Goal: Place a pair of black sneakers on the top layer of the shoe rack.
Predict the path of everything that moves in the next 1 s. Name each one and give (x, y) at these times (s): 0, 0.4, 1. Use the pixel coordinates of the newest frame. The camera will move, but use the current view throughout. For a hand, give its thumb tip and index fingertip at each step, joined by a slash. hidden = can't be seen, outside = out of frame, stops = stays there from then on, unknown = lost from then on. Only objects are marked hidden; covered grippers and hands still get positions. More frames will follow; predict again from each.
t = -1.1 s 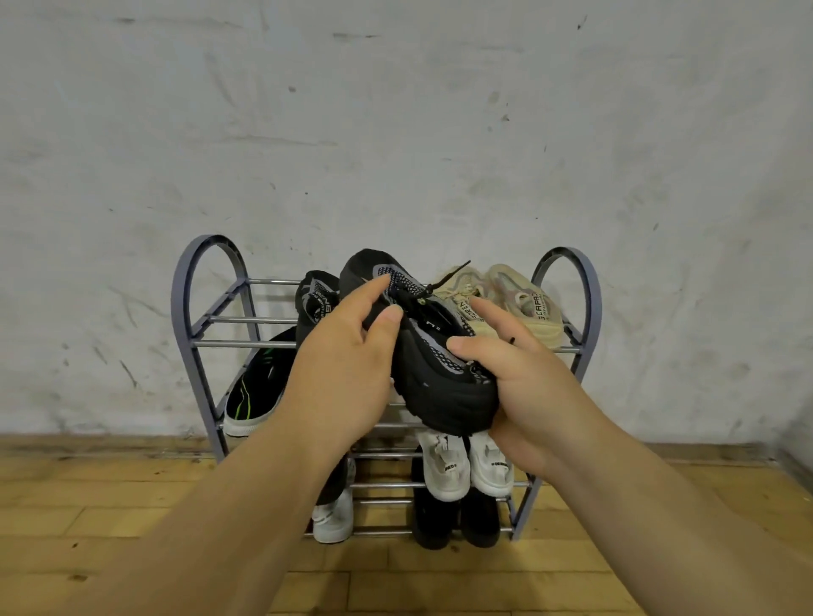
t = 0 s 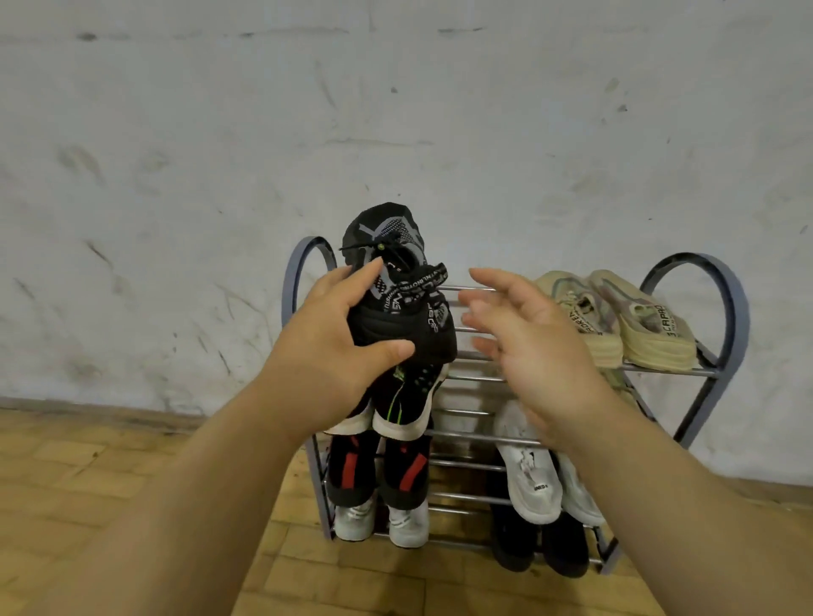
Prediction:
black sneaker with grey pattern: (394, 282) (363, 300) (359, 307)
black sneaker with grey pattern: (438, 318) (410, 305) (412, 293)
left hand: (406, 346)/(378, 256) (361, 333)/(340, 272) (357, 336)/(345, 294)
right hand: (471, 301)/(465, 269) (382, 347)/(407, 285) (390, 319)/(418, 274)

